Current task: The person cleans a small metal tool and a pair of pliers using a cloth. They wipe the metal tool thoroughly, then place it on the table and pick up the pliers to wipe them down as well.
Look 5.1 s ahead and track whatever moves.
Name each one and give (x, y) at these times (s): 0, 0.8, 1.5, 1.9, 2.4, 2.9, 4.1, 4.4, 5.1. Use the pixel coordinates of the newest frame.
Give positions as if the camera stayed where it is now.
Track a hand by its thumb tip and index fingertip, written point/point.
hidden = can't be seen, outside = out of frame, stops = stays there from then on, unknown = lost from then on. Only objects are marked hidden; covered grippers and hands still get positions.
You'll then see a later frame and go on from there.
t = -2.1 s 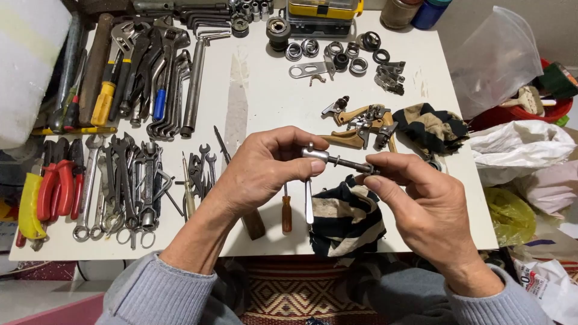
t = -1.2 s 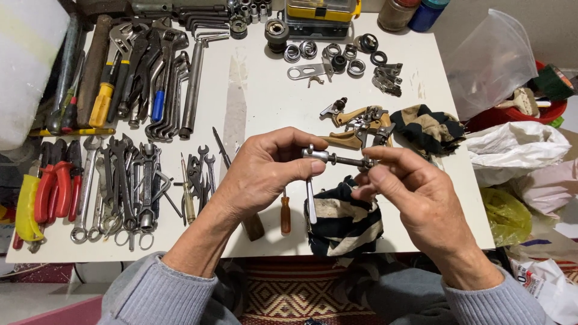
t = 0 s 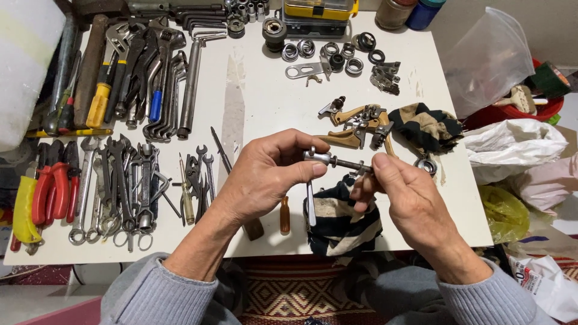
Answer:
silver quick-release bolt with lever: (324, 159) (325, 160) (322, 157) (324, 158) (325, 159) (323, 159) (309, 155) (315, 162) (315, 161)
black and beige striped cloth: (343, 218) (343, 218) (343, 218) (343, 218) (343, 218) (343, 218) (343, 211) (339, 193) (334, 230)
left hand: (324, 168)/(327, 153) (324, 169)/(327, 153) (322, 167)/(326, 148) (323, 165)/(326, 149) (324, 168)/(327, 152) (322, 167)/(326, 151) (309, 160)/(311, 146) (316, 165)/(317, 154) (316, 164)/(316, 153)
right hand: (376, 156)/(363, 191) (376, 159)/(360, 192) (367, 180)/(360, 163) (378, 157)/(350, 183) (380, 158)/(358, 187) (379, 160)/(351, 183) (370, 178)/(369, 189) (371, 179)/(363, 164) (360, 189)/(363, 165)

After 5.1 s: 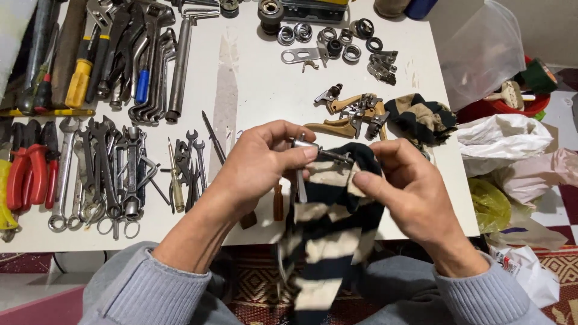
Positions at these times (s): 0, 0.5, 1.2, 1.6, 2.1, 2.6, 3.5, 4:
silver quick-release bolt with lever: (314, 150) (324, 153) (327, 159) (328, 154) (323, 149) (321, 153) stops
black and beige striped cloth: (332, 221) (331, 202) (331, 191) (333, 193) (339, 191) (332, 212) stops
left hand: (316, 153)/(315, 142) (322, 159)/(325, 147) (325, 162)/(327, 157) (330, 163)/(332, 151) (324, 155)/(328, 143) (320, 154)/(323, 148) (326, 158)/(329, 149) (325, 158)/(327, 148)
right hand: (359, 179)/(363, 156) (362, 168)/(367, 160) (362, 173)/(367, 156) (371, 163)/(374, 150) (378, 156)/(381, 139) (353, 177)/(354, 147) (368, 150)/(349, 180) (364, 152)/(348, 182)

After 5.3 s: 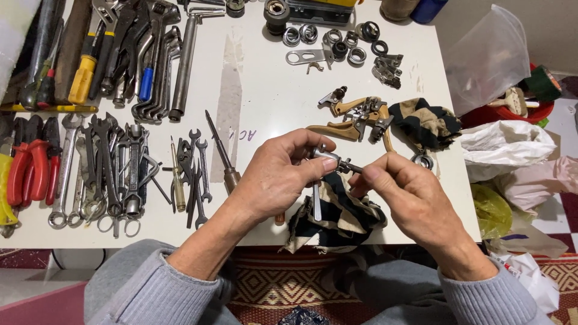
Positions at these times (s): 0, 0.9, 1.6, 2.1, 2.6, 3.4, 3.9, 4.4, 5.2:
silver quick-release bolt with lever: (333, 159) (332, 159) (333, 158) (332, 158) (333, 159) (321, 146) (323, 154) (337, 164) (335, 159)
black and beige striped cloth: (336, 217) (336, 217) (336, 217) (336, 217) (336, 217) (333, 213) (356, 182) (359, 196) (360, 192)
left hand: (334, 164)/(336, 152) (334, 162)/(335, 151) (334, 161)/(335, 150) (334, 162)/(335, 150) (335, 163)/(336, 151) (320, 148)/(316, 139) (326, 152)/(321, 148) (341, 171)/(344, 161) (338, 164)/(338, 151)
right hand: (367, 170)/(355, 185) (365, 171)/(353, 179) (377, 157)/(353, 179) (366, 174)/(356, 169) (361, 180)/(356, 168) (355, 210)/(352, 194) (382, 173)/(372, 144) (363, 173)/(368, 164) (380, 163)/(382, 159)

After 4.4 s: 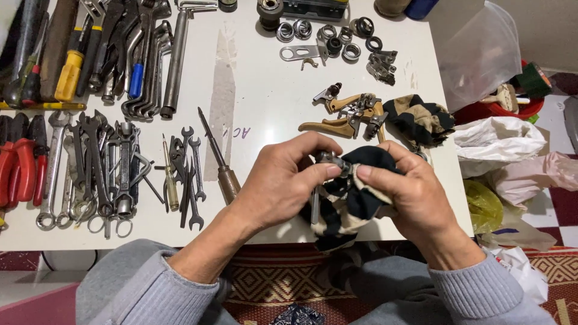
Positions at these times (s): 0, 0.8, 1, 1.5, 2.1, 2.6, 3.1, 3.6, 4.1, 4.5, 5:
silver quick-release bolt with lever: (332, 162) (331, 157) (320, 150) (317, 147) (324, 152) stops
black and beige striped cloth: (355, 194) (356, 190) (356, 186) (337, 199) stops
left hand: (337, 168)/(339, 158) (333, 161)/(333, 148) (321, 152)/(320, 142) (314, 149)/(315, 138) (324, 154)/(323, 141) stops
right hand: (359, 171)/(364, 161) (376, 160)/(377, 156) (379, 154)/(380, 149) (356, 172)/(360, 141) (360, 163)/(347, 162) (355, 175)/(353, 164) (348, 178)/(348, 164) (353, 170)/(346, 165) (356, 163)/(340, 178) (358, 162)/(339, 177) (365, 157)/(340, 184)

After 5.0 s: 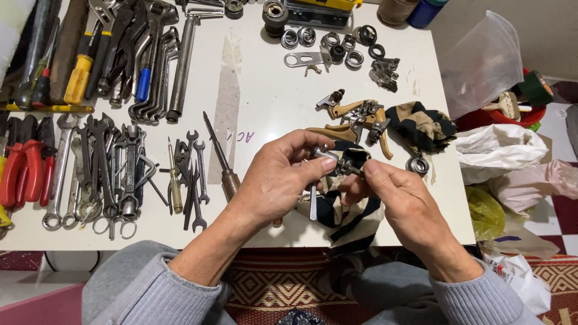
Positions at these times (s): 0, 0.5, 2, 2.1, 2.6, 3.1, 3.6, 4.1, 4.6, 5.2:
silver quick-release bolt with lever: (332, 159) (332, 159) (334, 161) (333, 160) (332, 160) (332, 159) (335, 160) (320, 150) stops
black and beige striped cloth: (343, 204) (343, 204) (343, 204) (343, 204) (343, 204) (343, 204) (343, 204) (343, 204) (340, 199) (374, 173)
left hand: (331, 162)/(331, 145) (332, 161)/(331, 142) (333, 163)/(333, 145) (333, 163)/(333, 146) (330, 161)/(330, 145) (333, 161)/(332, 145) (333, 164)/(333, 145) (318, 150)/(316, 139) (317, 148)/(318, 148) (320, 150)/(319, 153)
right hand: (370, 162)/(345, 189) (370, 159)/(345, 180) (353, 183)/(349, 178) (352, 178)/(341, 183) (354, 175)/(343, 182) (361, 168)/(345, 190) (366, 163)/(346, 193) (349, 188)/(364, 168) (348, 202)/(350, 180) (421, 176)/(415, 154)

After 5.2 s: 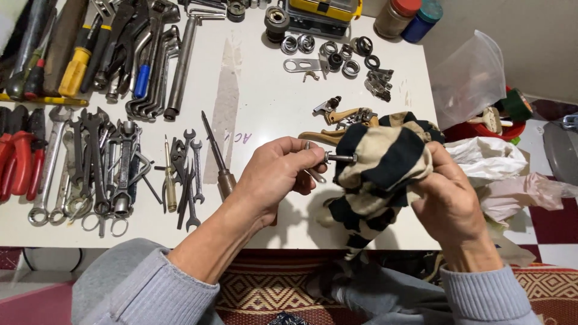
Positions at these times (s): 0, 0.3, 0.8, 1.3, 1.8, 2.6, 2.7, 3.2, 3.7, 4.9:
silver quick-release bolt with lever: (322, 158) (325, 173) (334, 168) (335, 176) (334, 158) (330, 155) (331, 159) (342, 169) (345, 166) (348, 188)
black and beige striped cloth: (377, 176) (356, 190) (369, 194) (356, 207) (377, 179) (369, 179) (364, 184) (356, 225) (363, 226) (372, 229)
left hand: (322, 153)/(321, 157) (336, 175)/(331, 168) (337, 171)/(337, 159) (339, 179)/(338, 166) (333, 162)/(333, 147) (334, 159)/(335, 147) (336, 162)/(338, 150) (343, 175)/(345, 163) (344, 182)/(349, 151) (345, 198)/(356, 192)
right hand: (415, 182)/(410, 161) (355, 188)/(353, 169) (383, 179)/(379, 162) (358, 189)/(360, 175) (414, 166)/(408, 138) (371, 183)/(366, 163) (369, 195)/(365, 161) (371, 190)/(378, 183) (375, 187)/(382, 176) (369, 198)/(373, 190)

